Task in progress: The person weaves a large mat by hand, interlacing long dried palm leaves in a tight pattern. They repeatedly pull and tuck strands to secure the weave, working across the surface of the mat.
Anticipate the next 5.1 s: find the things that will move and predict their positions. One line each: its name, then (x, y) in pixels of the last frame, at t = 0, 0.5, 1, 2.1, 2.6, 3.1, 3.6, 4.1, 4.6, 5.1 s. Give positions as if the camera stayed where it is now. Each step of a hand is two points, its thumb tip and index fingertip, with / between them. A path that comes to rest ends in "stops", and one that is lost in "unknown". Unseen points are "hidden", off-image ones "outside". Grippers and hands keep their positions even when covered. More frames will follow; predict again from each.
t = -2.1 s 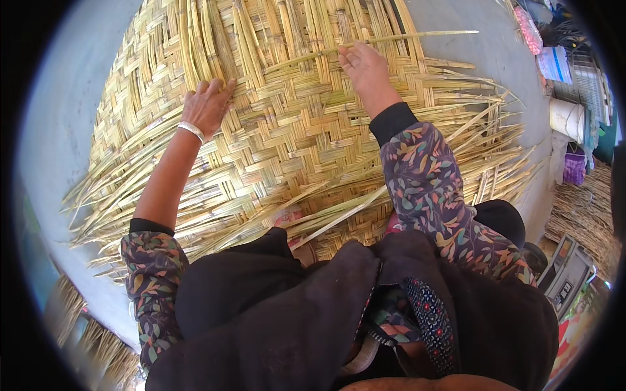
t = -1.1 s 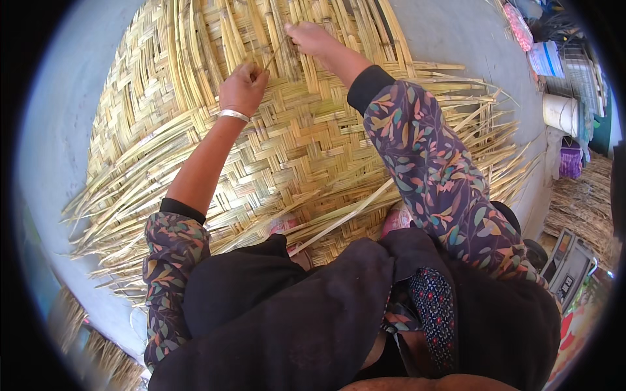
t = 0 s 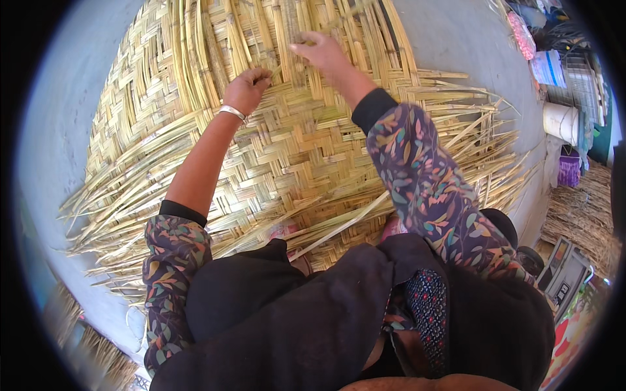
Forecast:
narrow yellow-green leaf strip: (285, 54) (363, 67) (408, 65) (331, 37) (351, 47) (398, 63) (399, 59) (398, 67) (400, 69) (430, 67)
left hand: (268, 81)/(267, 76) (269, 85)/(269, 82) (329, 71)/(325, 63) (320, 63)/(314, 66) (324, 65)/(319, 63) (325, 68)/(320, 65) (318, 66)/(315, 64) (322, 71)/(322, 65) (328, 77)/(331, 68) (387, 68)/(379, 63)
right hand: (290, 46)/(294, 43) (322, 68)/(321, 66) (420, 59)/(410, 57) (338, 28)/(347, 19) (360, 21)/(352, 16) (385, 61)/(384, 58) (391, 58)/(386, 55) (387, 64)/(385, 61) (386, 65)/(383, 61) (421, 67)/(417, 62)

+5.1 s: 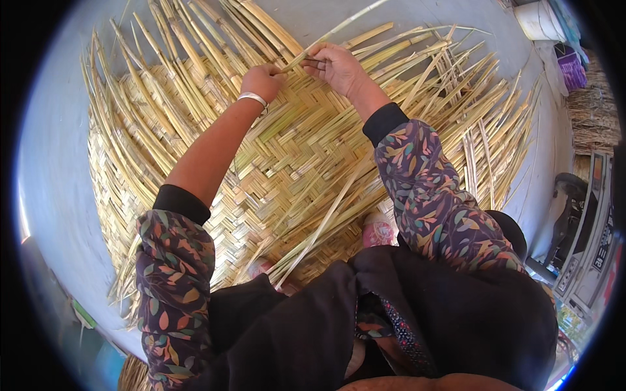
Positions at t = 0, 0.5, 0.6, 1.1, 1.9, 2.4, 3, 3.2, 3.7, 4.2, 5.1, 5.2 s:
narrow yellow-green leaf strip: (298, 59) (264, 64) (265, 65) (262, 64) (281, 52) (305, 63) (312, 58) (324, 46) stops
left hand: (286, 76)/(279, 74) (267, 69)/(264, 76) (267, 69)/(264, 75) (264, 70)/(265, 76) (272, 74)/(268, 72) (270, 89)/(269, 78) (272, 103)/(266, 82) (274, 104)/(270, 86) (270, 128)/(271, 104) (296, 220)/(306, 192) (221, 193)/(217, 177) (220, 189)/(216, 174)
right hand: (317, 53)/(310, 51) (270, 51)/(272, 48) (266, 51)/(272, 48) (260, 40)/(268, 40) (280, 43)/(280, 42) (307, 58)/(311, 55) (320, 81)/(313, 70) (314, 84)/(310, 75) (378, 86)/(365, 75) (474, 202)/(472, 200) (486, 182)/(483, 181) (491, 185)/(489, 183)

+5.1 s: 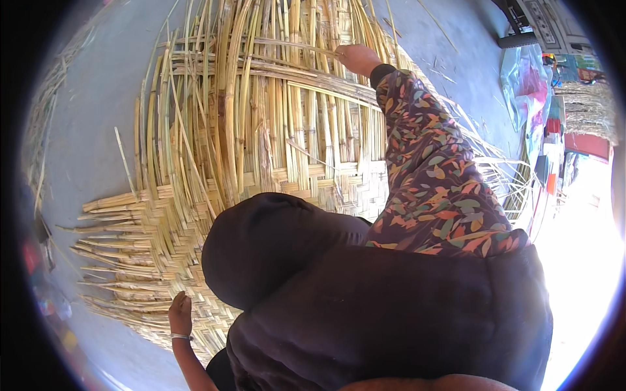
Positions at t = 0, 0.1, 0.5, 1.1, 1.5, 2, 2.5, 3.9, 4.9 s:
wide tan leaf strip: (293, 45) (296, 42) (294, 45) (300, 39) (300, 47) (303, 45) (305, 47) (470, 66) (140, 260)
left hand: (188, 299)/(183, 291) (187, 297)/(182, 291) (186, 300)/(182, 293) (185, 298)/(182, 292) (186, 298)/(183, 292) (187, 297)/(184, 290) (188, 297)/(185, 290) (191, 293)/(187, 285) (111, 280)/(112, 279)
right hand: (340, 53)/(340, 54) (343, 50)/(343, 50) (342, 58)/(344, 57) (340, 49)/(349, 54) (339, 74)/(341, 72) (345, 72)/(346, 70) (352, 68)/(352, 66) (471, 82)/(473, 83) unknown

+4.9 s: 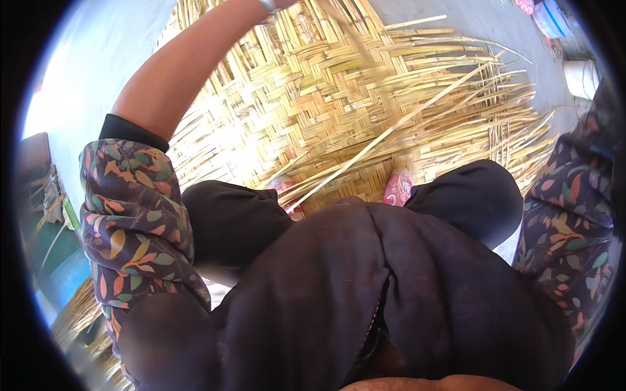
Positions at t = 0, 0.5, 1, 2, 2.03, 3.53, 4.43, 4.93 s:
wide tan leaf strip: (347, 29) hidden hidden (263, 49) (273, 42) (280, 32) (158, 71) (169, 68)

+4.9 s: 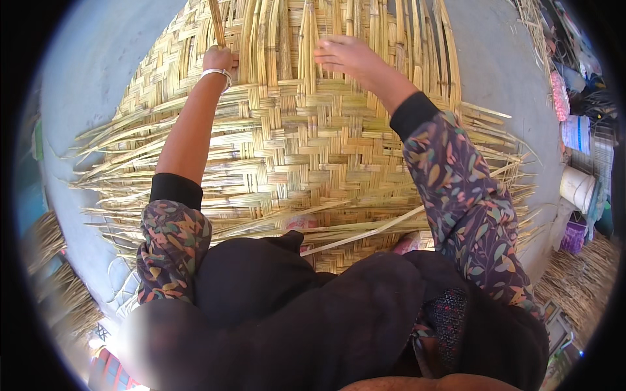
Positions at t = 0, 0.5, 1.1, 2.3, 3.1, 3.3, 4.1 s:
wide tan leaf strip: (216, 22) (202, 21) (231, 51) (295, 26) (325, 50) (316, 70) (398, 67)
left hand: (229, 48)/(232, 47) (222, 38)/(231, 39) (248, 39)/(258, 37) (245, 59)/(242, 58) (229, 66)/(226, 69) (227, 67)/(226, 71) (218, 68)/(220, 70)
right hand: (322, 43)/(320, 45) (274, 37)/(294, 23) (283, 19)/(279, 17) (305, 10)/(311, 8) (373, 29)/(368, 38) (343, 44)/(345, 54) (372, 56)/(360, 55)

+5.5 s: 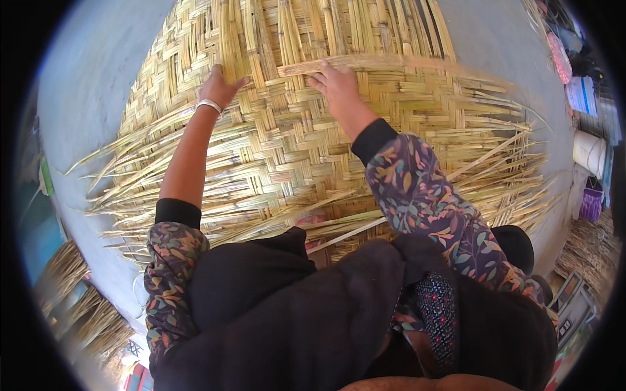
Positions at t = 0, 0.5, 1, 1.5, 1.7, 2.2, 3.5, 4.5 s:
wide tan leaf strip: (342, 64) (351, 54) (308, 18) (285, 18) (292, 17) (287, 20) (373, 55) (421, 58)
left hand: (249, 79)/(220, 68) (293, 71)/(306, 48) (306, 51)/(292, 54) (295, 51)/(285, 54) (303, 48)/(295, 53) (298, 51)/(289, 55) (299, 76)/(301, 62) (355, 63)/(354, 49)
right hand: (322, 63)/(327, 63) (378, 44)/(353, 48) (330, 23)/(337, 25) (329, 24)/(333, 15) (321, 16)/(331, 21) (309, 23)/(322, 17) (370, 53)/(368, 50) (454, 64)/(444, 69)

